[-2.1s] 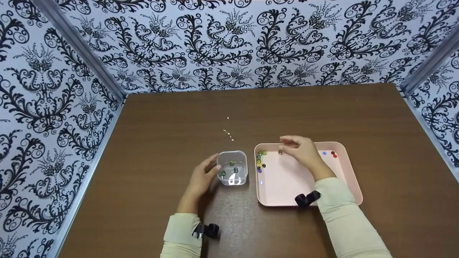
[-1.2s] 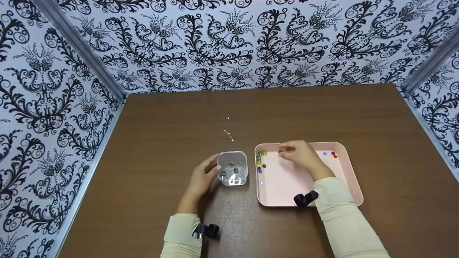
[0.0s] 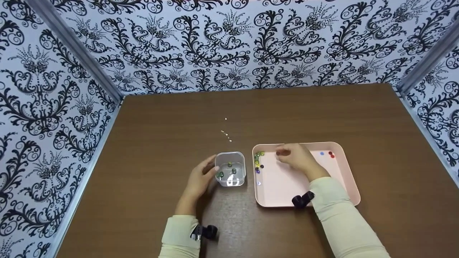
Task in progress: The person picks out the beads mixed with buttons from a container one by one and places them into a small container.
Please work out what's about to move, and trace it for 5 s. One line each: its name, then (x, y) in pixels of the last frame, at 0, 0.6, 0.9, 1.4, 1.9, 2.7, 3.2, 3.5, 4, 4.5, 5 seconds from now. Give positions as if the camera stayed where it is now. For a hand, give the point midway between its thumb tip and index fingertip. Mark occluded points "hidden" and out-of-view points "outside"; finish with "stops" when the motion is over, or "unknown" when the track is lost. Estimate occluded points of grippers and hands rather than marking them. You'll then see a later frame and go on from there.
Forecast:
green glass bead: (278, 156) (277, 156) (276, 156) (275, 156) (275, 156) (273, 154) (267, 154) (262, 154) (258, 153) (251, 151) (244, 152)
right hand: (278, 156) (279, 157) (278, 157) (278, 158) (279, 158) (273, 155) (267, 155) (263, 156) (259, 154) (252, 152) (245, 152)

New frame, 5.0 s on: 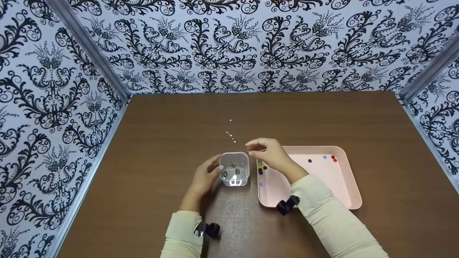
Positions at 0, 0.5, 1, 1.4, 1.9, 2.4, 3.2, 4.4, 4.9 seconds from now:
green glass bead: (248, 152) (241, 154) (237, 156) (233, 158) (232, 160) (232, 161) hidden hidden hidden
right hand: (249, 152) (243, 155) (238, 157) (234, 160) (233, 162) (232, 162) (235, 156) (259, 148) (266, 145)

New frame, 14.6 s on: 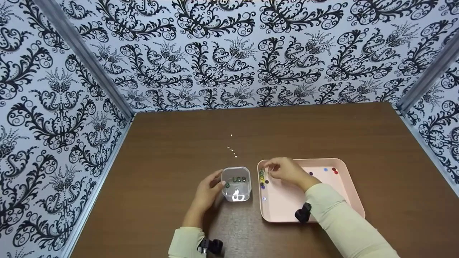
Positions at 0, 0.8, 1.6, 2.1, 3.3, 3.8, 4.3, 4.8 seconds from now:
yellow-green glass bead: (267, 170) (266, 167) (265, 168) (263, 168) (252, 171) (248, 172) (244, 174) (240, 178)
right hand: (269, 173) (268, 169) (267, 168) (264, 168) (252, 171) (248, 173) (244, 175) (240, 179)

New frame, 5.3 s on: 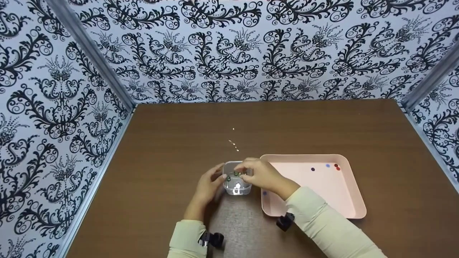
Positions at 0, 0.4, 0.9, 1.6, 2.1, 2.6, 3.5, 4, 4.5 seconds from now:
yellow-green glass bead: (240, 174) (238, 176) (237, 181) (238, 186) stops
right hand: (239, 176) (238, 177) (237, 179) (242, 171) (248, 164) (255, 158) (262, 156) (264, 155) (266, 156)

